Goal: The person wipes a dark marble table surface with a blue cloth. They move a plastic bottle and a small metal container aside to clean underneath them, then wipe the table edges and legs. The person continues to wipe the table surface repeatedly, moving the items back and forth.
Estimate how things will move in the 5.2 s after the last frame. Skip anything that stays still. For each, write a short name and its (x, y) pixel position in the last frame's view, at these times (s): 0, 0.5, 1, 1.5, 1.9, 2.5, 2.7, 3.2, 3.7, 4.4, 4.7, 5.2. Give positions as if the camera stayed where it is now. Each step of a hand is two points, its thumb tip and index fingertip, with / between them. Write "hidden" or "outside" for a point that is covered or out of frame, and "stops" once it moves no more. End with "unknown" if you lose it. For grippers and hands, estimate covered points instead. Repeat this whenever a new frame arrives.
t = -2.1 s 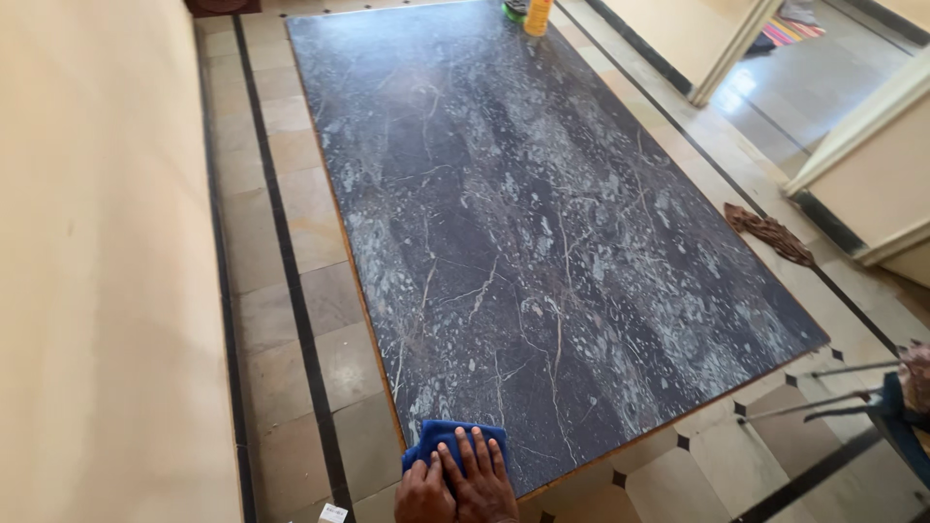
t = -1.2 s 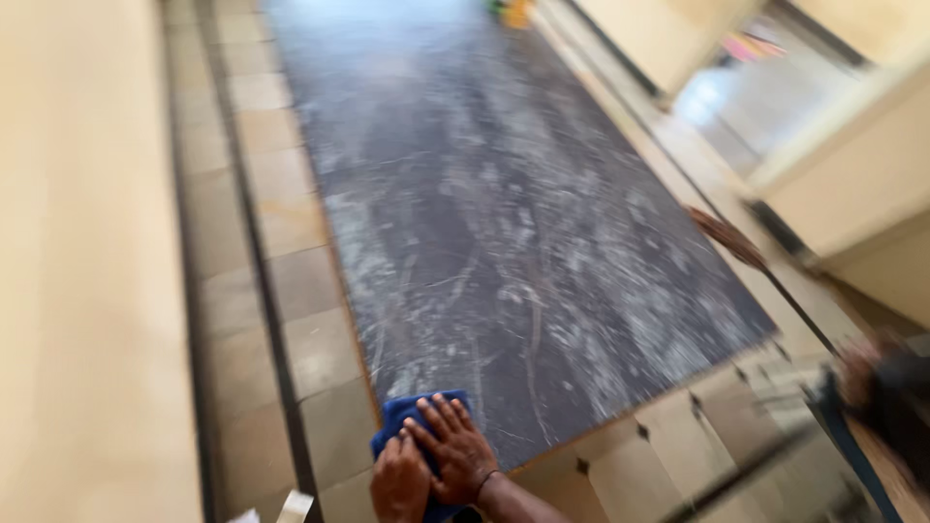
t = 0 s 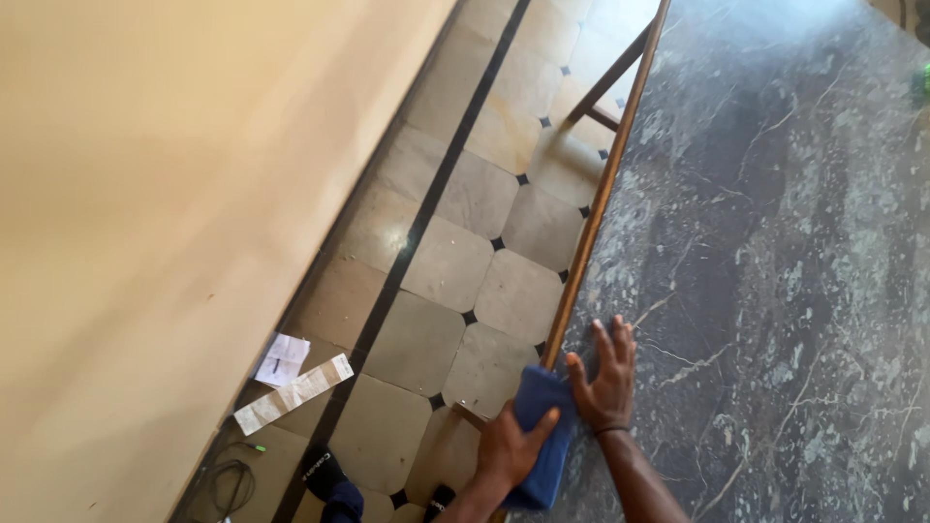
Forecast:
blue cloth: (542, 433) (540, 434) (527, 402) (554, 349) (598, 226) (585, 259) (588, 249) (585, 235) (582, 222) (623, 206) (645, 198) (616, 245)
left hand: (557, 414)/(528, 406) (551, 411)/(551, 403) (530, 382)/(511, 372) (563, 314)/(578, 339) (606, 204)/(617, 222) (594, 252)/(606, 265) (600, 254)/(608, 259) (632, 230)/(644, 240) (614, 179)/(622, 187) (629, 157)/(639, 163) (658, 170)/(675, 164) (644, 259)/(647, 281)
right hand: (570, 354)/(598, 324) (618, 231)/(649, 206) (605, 211)/(641, 188) (598, 209)/(633, 184) (597, 210)/(632, 185) (594, 213)/(630, 182) (594, 220)/(630, 184) (592, 294)/(634, 256) (600, 300)/(631, 261) (600, 367)/(647, 346) (642, 322)/(690, 303) (573, 218)/(620, 231)

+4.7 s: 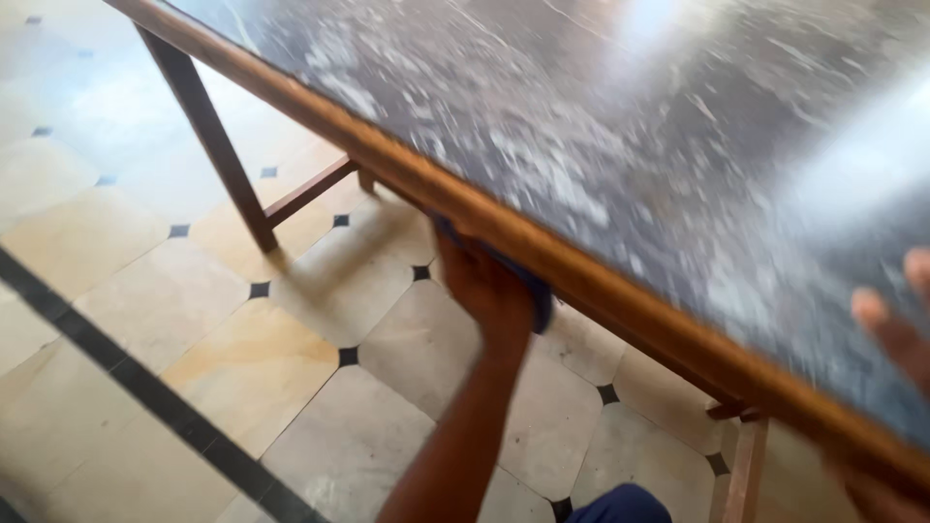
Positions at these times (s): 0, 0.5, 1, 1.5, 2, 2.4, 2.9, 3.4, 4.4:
blue cloth: (506, 270) (607, 376) (783, 510) outside outside hidden outside hidden hidden
left hand: (470, 228)/(460, 192) (619, 324)/(622, 319) (788, 469)/(786, 414) outside outside outside outside outside outside/(850, 360)
right hand: (775, 402)/(793, 319) (570, 479)/(679, 416) (755, 509)/(834, 475) outside (846, 424)/outside outside outside unknown

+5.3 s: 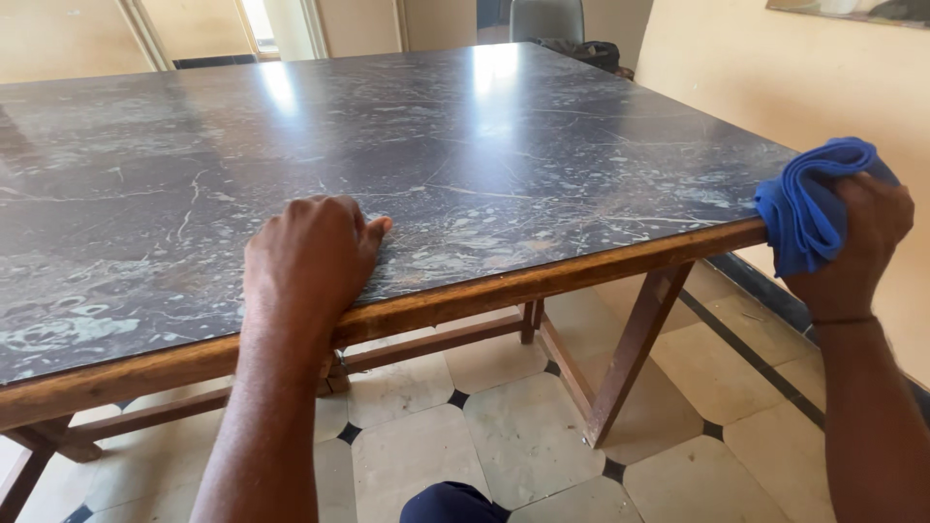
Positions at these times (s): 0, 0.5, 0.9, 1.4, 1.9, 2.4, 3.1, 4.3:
blue cloth: (817, 199) (391, 285) (465, 270) outside (212, 306) (64, 345) outside outside
left hand: (388, 227)/(353, 247) (322, 203)/(307, 233) (110, 262)/(111, 277) outside outside outside outside outside
right hand: (668, 283)/(722, 233) (358, 322)/(383, 270) (405, 296)/(455, 247) outside (200, 372)/(169, 278) (32, 424)/outside outside outside

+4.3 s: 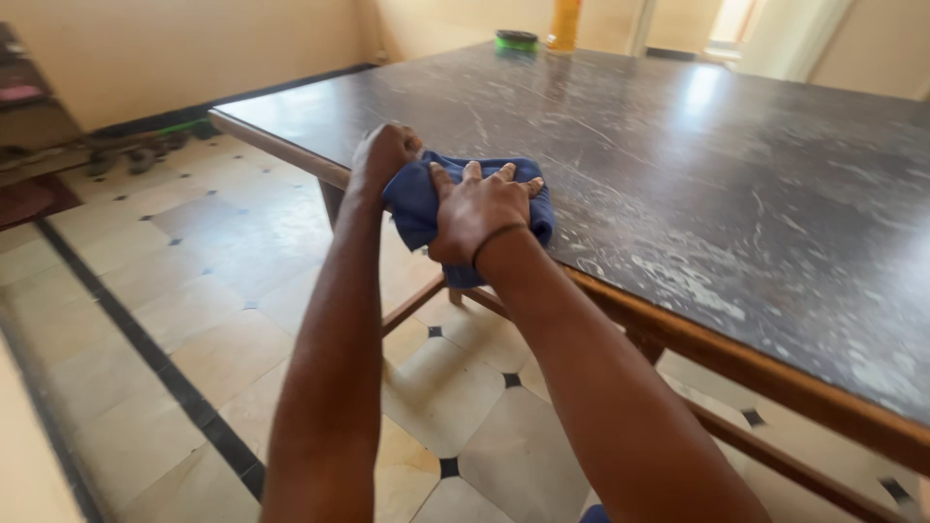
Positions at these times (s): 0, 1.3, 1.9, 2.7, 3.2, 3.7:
blue cloth: (462, 208) (409, 186) (397, 181) (437, 219) (405, 198) (372, 177)
left hand: (416, 151)/(416, 146) (343, 148)/(350, 146) (354, 156)/(350, 139) unknown
right hand: (441, 259)/(438, 162) (402, 228)/(371, 151) (385, 220)/(366, 147) (395, 235)/(400, 206) unknown

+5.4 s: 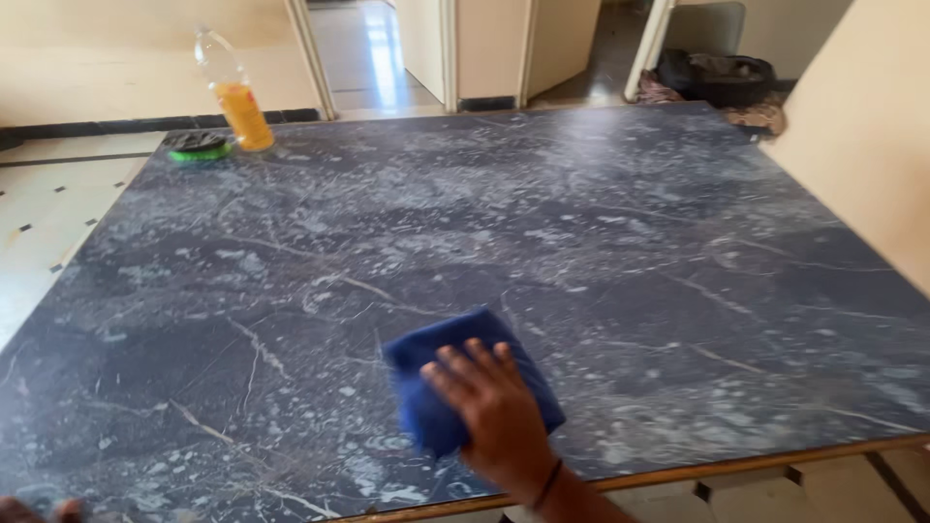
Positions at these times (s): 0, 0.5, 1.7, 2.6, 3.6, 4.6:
blue cloth: (468, 381) (651, 435) (687, 344) (644, 473) (612, 496) outside
right hand: (446, 439)/(432, 374) (600, 446)/(633, 388) (618, 336)/(688, 320) (585, 445)/(666, 438) (554, 444)/(625, 441) (243, 486)/(299, 492)

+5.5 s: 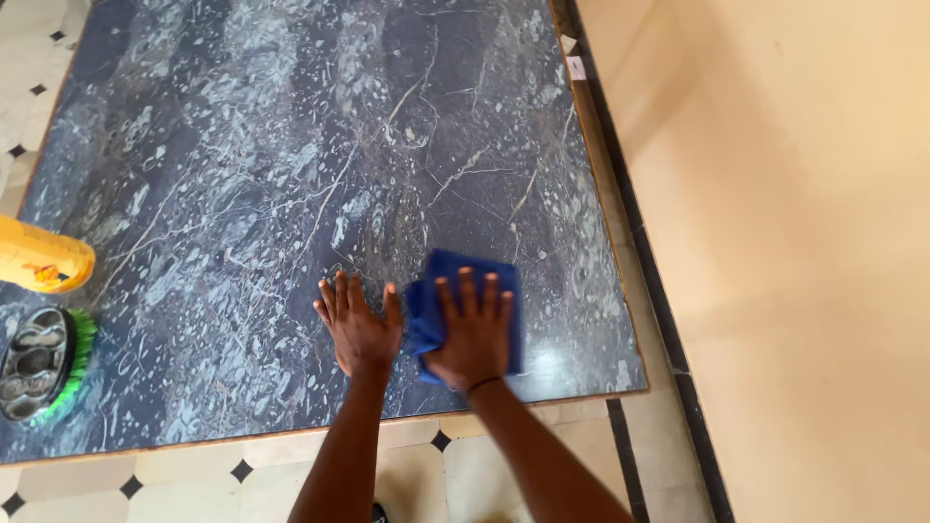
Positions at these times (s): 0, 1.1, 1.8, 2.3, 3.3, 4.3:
blue cloth: (465, 315) (350, 335) (477, 185) (302, 154) (309, 156) (405, 354)
left hand: (392, 286)/(354, 276) (276, 346)/(250, 323) (290, 272)/(253, 255) (247, 215)/(217, 198) (235, 203)/(212, 187) (275, 236)/(271, 216)
right hand: (430, 342)/(449, 279) (309, 346)/(334, 295) (431, 183)/(468, 147) (282, 182)/(269, 124) (286, 193)/(280, 129) (370, 379)/(402, 312)

